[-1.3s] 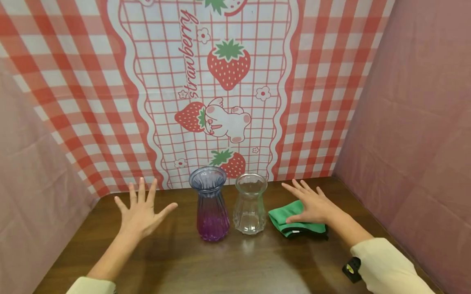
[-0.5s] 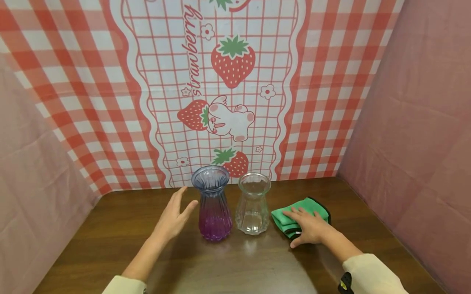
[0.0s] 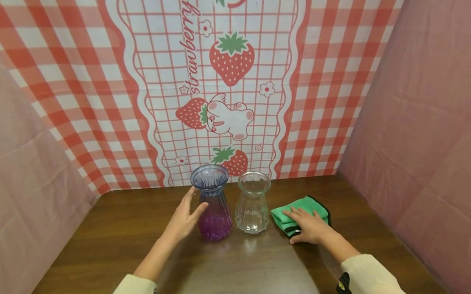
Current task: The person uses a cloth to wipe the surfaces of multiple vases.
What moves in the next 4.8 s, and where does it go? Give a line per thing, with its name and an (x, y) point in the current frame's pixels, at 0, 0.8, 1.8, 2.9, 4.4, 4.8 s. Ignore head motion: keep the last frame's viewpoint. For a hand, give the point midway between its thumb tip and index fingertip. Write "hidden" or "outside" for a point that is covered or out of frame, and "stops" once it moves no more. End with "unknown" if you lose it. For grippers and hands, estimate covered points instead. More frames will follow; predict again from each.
green and black cloth: (300, 216) (300, 216) (294, 216) (255, 219) (224, 213) (230, 224)
right hand: (290, 224) (289, 220) (295, 205) (260, 203) (229, 190) (231, 202)

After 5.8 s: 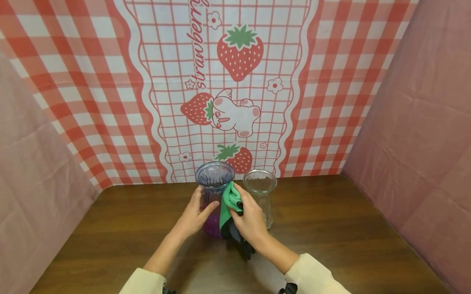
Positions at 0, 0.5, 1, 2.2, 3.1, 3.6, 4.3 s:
green and black cloth: (233, 216) (234, 224) (238, 233) (238, 232) (235, 217) (239, 232) (238, 217)
right hand: (236, 195) (236, 203) (239, 212) (239, 212) (238, 197) (240, 213) (242, 198)

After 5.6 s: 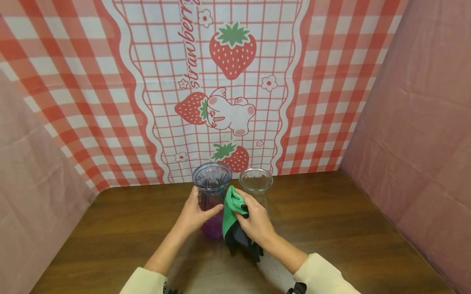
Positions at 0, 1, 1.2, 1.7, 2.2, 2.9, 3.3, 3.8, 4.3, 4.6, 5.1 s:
green and black cloth: (236, 220) (238, 233) (239, 235) (237, 221) (235, 217) (239, 229) (240, 230) (236, 217) (239, 228) (241, 233) (236, 218)
right hand: (238, 200) (239, 213) (240, 215) (237, 200) (236, 196) (239, 210) (240, 210) (238, 196) (240, 209) (240, 213) (238, 199)

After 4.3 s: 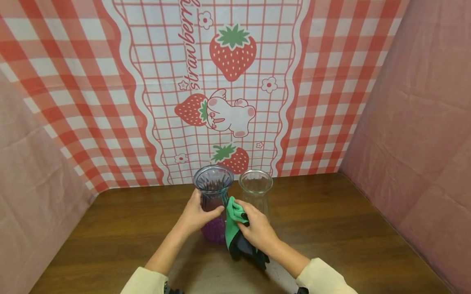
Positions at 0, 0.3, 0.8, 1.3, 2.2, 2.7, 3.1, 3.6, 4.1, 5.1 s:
green and black cloth: (239, 230) (241, 235) (236, 220) (235, 222) (238, 230) (235, 221) (238, 230) (240, 236) (237, 220) (240, 234)
right hand: (239, 210) (240, 215) (238, 200) (237, 201) (238, 209) (237, 199) (238, 209) (240, 215) (240, 200) (240, 213)

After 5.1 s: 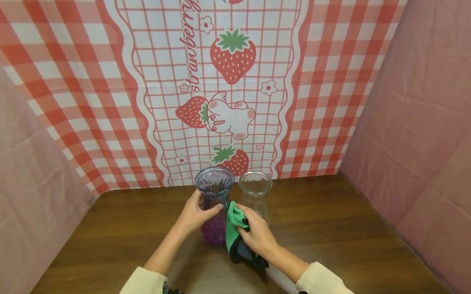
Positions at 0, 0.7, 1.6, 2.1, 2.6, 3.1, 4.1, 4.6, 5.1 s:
green and black cloth: (239, 234) (236, 220) (240, 236) (238, 224) (238, 223) (241, 236) (237, 221) (239, 232) (241, 232)
right hand: (239, 214) (237, 198) (240, 217) (240, 204) (239, 203) (240, 217) (238, 201) (240, 213) (240, 211)

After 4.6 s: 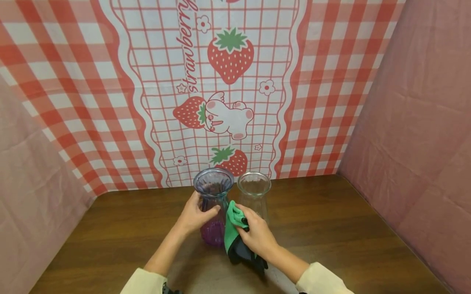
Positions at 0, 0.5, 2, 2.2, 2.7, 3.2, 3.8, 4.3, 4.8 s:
green and black cloth: (238, 234) (240, 233) (239, 234) (239, 235) (236, 223) (237, 225) (240, 237) (237, 224) (238, 224)
right hand: (238, 214) (239, 213) (239, 214) (239, 215) (237, 202) (238, 205) (240, 217) (237, 203) (238, 204)

